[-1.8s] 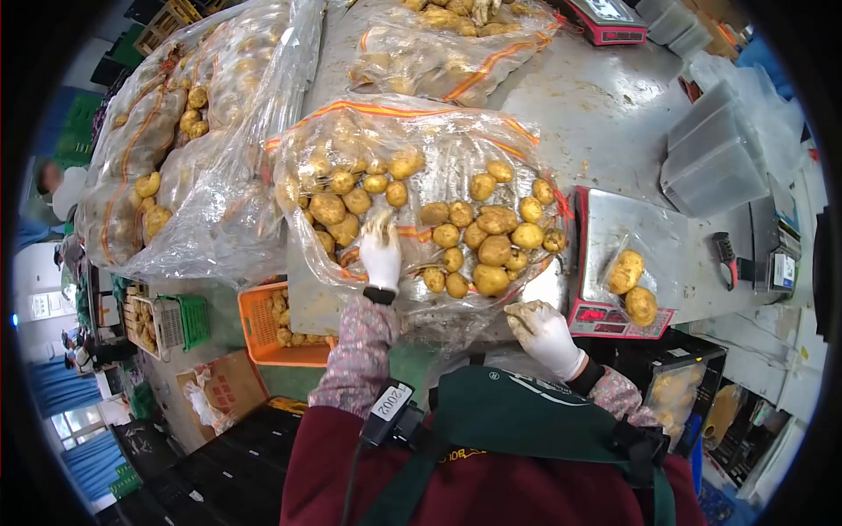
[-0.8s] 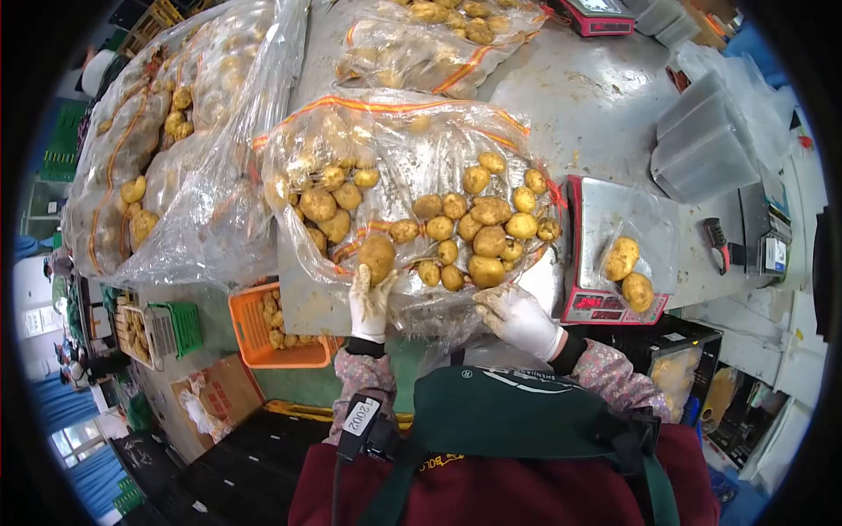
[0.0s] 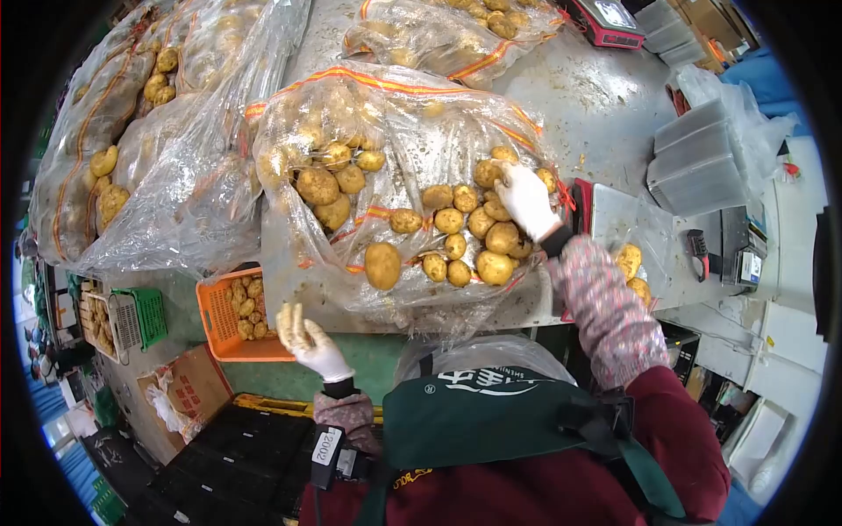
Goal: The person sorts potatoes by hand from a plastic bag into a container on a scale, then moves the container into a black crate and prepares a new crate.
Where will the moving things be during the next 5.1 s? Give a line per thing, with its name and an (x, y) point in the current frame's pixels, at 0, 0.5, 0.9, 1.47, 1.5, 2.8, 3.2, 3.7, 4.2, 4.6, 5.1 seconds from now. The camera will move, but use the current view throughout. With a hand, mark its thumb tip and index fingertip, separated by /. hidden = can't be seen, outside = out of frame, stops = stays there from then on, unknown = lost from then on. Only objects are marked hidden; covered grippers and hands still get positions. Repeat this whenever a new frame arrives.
small round yellow potato: (489, 174) (505, 171) (533, 264) (666, 274) (660, 276) (672, 281) (672, 281) (672, 281) (672, 281) (660, 282) (662, 369)
mottled yellow potato: (628, 260) (628, 260) (628, 260) (628, 260) (628, 260) (631, 273) (634, 268) (634, 268) (634, 268) (635, 269) (667, 334)
clear plastic clamshell container: (635, 267) (635, 267) (635, 267) (635, 267) (635, 267) (635, 267) (634, 275) (625, 275) (617, 271) (620, 268) (642, 346)
left hand: (308, 320)/(302, 306) (367, 265)/(368, 249) (533, 270)/(521, 231) (532, 249)/(537, 245) (531, 250)/(537, 246) (650, 280)/(668, 271) (665, 242)/(668, 228) (640, 244)/(638, 224) (598, 273)/(599, 271) (601, 265)/(599, 261) (679, 307)/(676, 306)
right hand: (498, 183)/(499, 164) (527, 158)/(492, 164) (580, 252)/(556, 229) (666, 274)/(667, 266) (664, 274)/(669, 265) (663, 319)/(665, 312) (665, 315)/(667, 308) (663, 329)/(644, 329) (648, 326)/(641, 327) (638, 321)/(632, 318) (687, 385)/(676, 372)

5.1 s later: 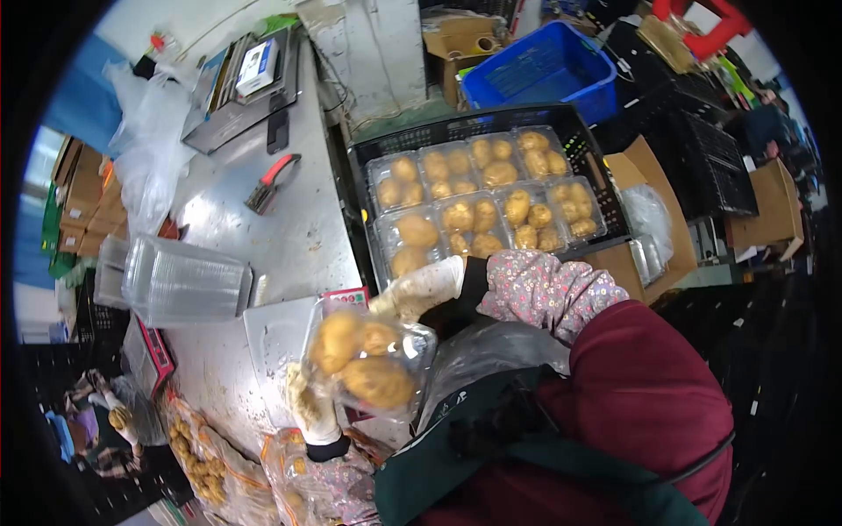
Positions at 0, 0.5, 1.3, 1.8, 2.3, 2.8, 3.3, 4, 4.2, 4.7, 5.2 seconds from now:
small round yellow potato: (378, 337) (597, 181) (581, 212) (586, 234) (717, 374) (728, 488) (721, 512) hidden hidden hidden hidden
mottled yellow potato: (337, 342) (578, 184) (562, 195) (576, 209) (728, 351) (739, 475) (726, 500) hidden hidden hidden hidden
clear plastic clamshell container: (368, 360) (577, 204) (572, 210) (594, 230) (725, 372) (727, 474) (711, 499) (702, 486) (701, 483) hidden hidden
black folding crate of packed potatoes: (484, 204) (484, 204) (497, 205) (531, 214) (679, 307) (721, 422) (715, 443) (706, 425) (703, 423) (703, 423) hidden
black folding crate: hidden hidden hidden hidden hidden hidden hidden (500, 227) (500, 227) (500, 227) (476, 220)
left hand: (297, 382)/(300, 370) (346, 307)/(348, 291) (363, 213)/(374, 225) (401, 181)/(392, 193) (642, 165)/(614, 170) (767, 320)/(754, 315) (745, 377)/(739, 377) (673, 376)/(672, 375) (690, 377)/(679, 380) (571, 333)/(566, 335) (493, 339)/(490, 335)
right hand: (373, 308)/(366, 335) (599, 200)/(585, 195) (603, 162)/(602, 183) (640, 192)/(630, 216) (744, 376)/(735, 385) (734, 483)/(729, 484) (734, 495)/(729, 498) (702, 502)/(701, 503) (696, 508)/(697, 506) (737, 412)/(735, 403) (523, 240)/(525, 235)

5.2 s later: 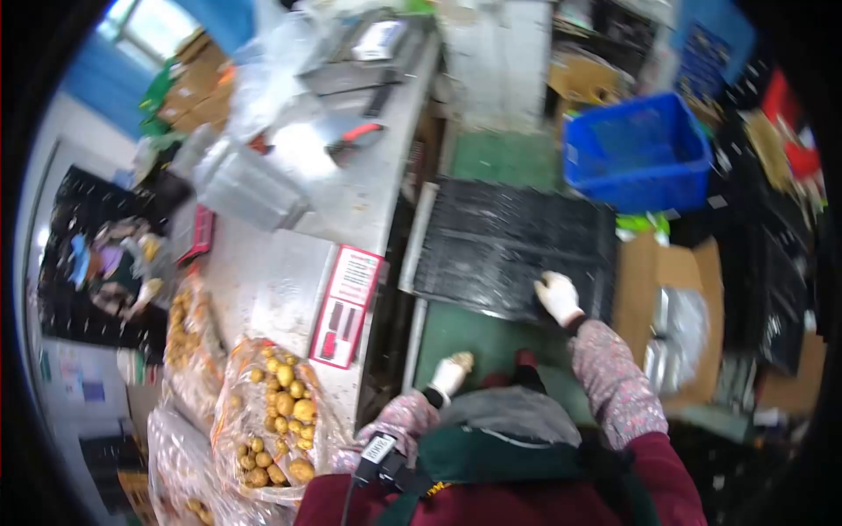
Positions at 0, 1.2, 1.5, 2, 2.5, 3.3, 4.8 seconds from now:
black folding crate: (513, 250) (517, 255) (515, 265) (520, 258) (525, 266) (510, 252) (407, 213)
left hand: (471, 362)/(472, 358) (517, 274)/(493, 283) (495, 295)/(501, 281) (505, 279)/(491, 277) (505, 282)/(497, 282) (488, 276)/(472, 276) (227, 187)/(220, 178)
right hand: (537, 283)/(544, 280) (532, 255)/(533, 255) (535, 287)/(538, 286) (538, 285)/(539, 279) (530, 280)/(544, 281) (596, 260)/(609, 269) (565, 276)/(572, 284)

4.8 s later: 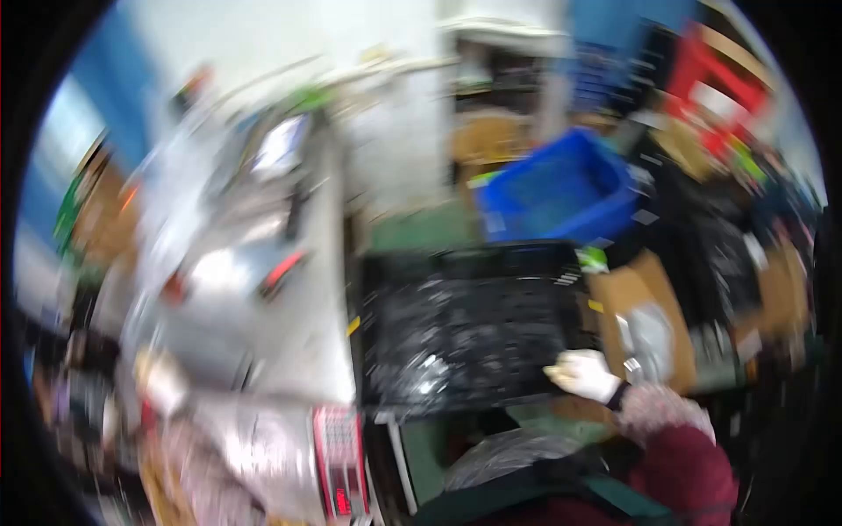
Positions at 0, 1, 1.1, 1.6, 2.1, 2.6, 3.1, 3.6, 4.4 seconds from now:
large oval brown potato: hidden hidden hidden outside outside outside outside (278, 510) hidden
clear plastic clamshell container: hidden hidden (228, 451) (280, 477) stops
left hand: (165, 357)/(155, 347) (241, 463)/(227, 458) (274, 473)/(260, 469) outside outside outside outside outside outside
right hand: (553, 374)/(561, 377) (473, 352)/(483, 356) (439, 355)/(453, 355) (314, 460)/(320, 459) outside outside outside (259, 512)/(238, 501) outside

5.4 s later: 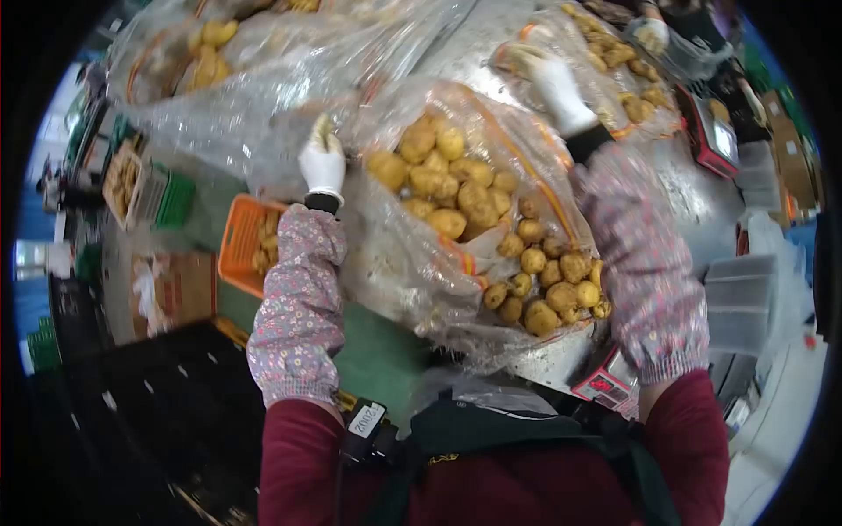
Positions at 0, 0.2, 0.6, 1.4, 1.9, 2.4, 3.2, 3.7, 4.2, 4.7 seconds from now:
clear orange-striped bag of potatoes: (474, 224) (496, 221) stops
large dark brown potato: (478, 204) (478, 204) (478, 204) (478, 204) (478, 204) (471, 200) (611, 330) (649, 379) (642, 376) (642, 376)
smooth oval yellow potato: (445, 224) (445, 224) (445, 224) (445, 224) (445, 224) (445, 224) (499, 270) (666, 338) (711, 378) (697, 372)
left hand: (334, 143)/(327, 126) (314, 225)/(306, 214) (435, 339)/(426, 325) (486, 355)/(482, 333) (462, 290)/(443, 258) (449, 277)/(436, 257) (500, 281)/(506, 253) (675, 352)/(679, 322) (704, 387)/(716, 366) (685, 379)/(688, 372)
right hand: (512, 63)/(506, 57) (543, 155)/(538, 144) (494, 310)/(492, 304) (492, 333)/(489, 316) (632, 235)/(634, 238) (466, 212)/(479, 181) (649, 342)/(636, 316) (667, 401)/(680, 385) (720, 396)/(718, 373) (697, 392)/(711, 371)

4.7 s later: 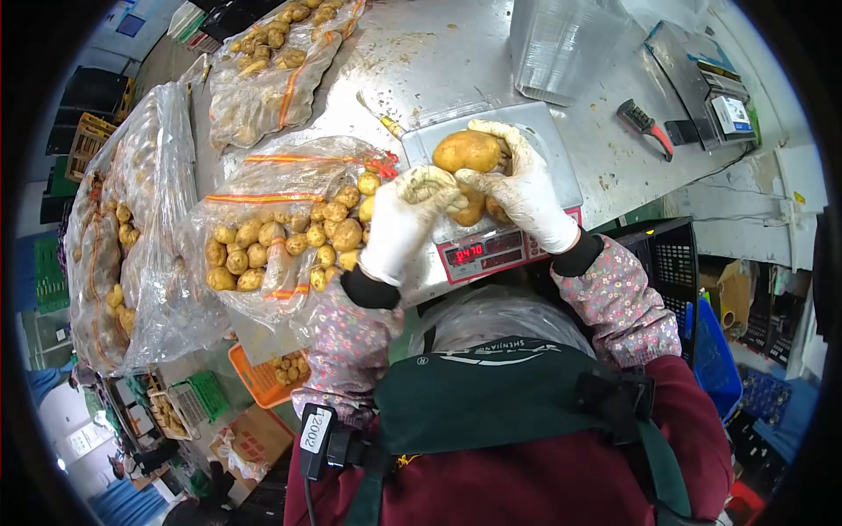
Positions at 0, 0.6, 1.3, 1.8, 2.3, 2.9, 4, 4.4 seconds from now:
large oval brown potato: (466, 204) (466, 204) (466, 204) (581, 203) (612, 281) (581, 286) hidden hidden
clear plastic clamshell container: (487, 195) (497, 182) (494, 192) (589, 238) (621, 286) (593, 275) hidden hidden
large dark brown potato: (503, 205) (503, 205) (503, 205) (564, 266) (615, 304) (605, 273) hidden hidden
smooth oval yellow potato: (467, 153) (505, 168) (505, 168) (608, 250) (635, 283) (583, 267) hidden hidden
clear plastic clamshell container: hidden hidden hidden hidden outside outside (471, 145) (471, 145)
left hand: (434, 183)/(434, 173) (413, 156)/(434, 148) (452, 239)/(450, 234) (544, 192)/(554, 180) (590, 9)/outside outside (290, 278)/(280, 268) (320, 308)/(316, 294)
right hand: (465, 175)/(474, 130) (563, 172)/(562, 151) (545, 210)/(545, 207) (647, 254)/(614, 237) (634, 291)/(624, 284) (634, 289)/(627, 288) (289, 202)/(289, 194) (252, 208)/(254, 202)

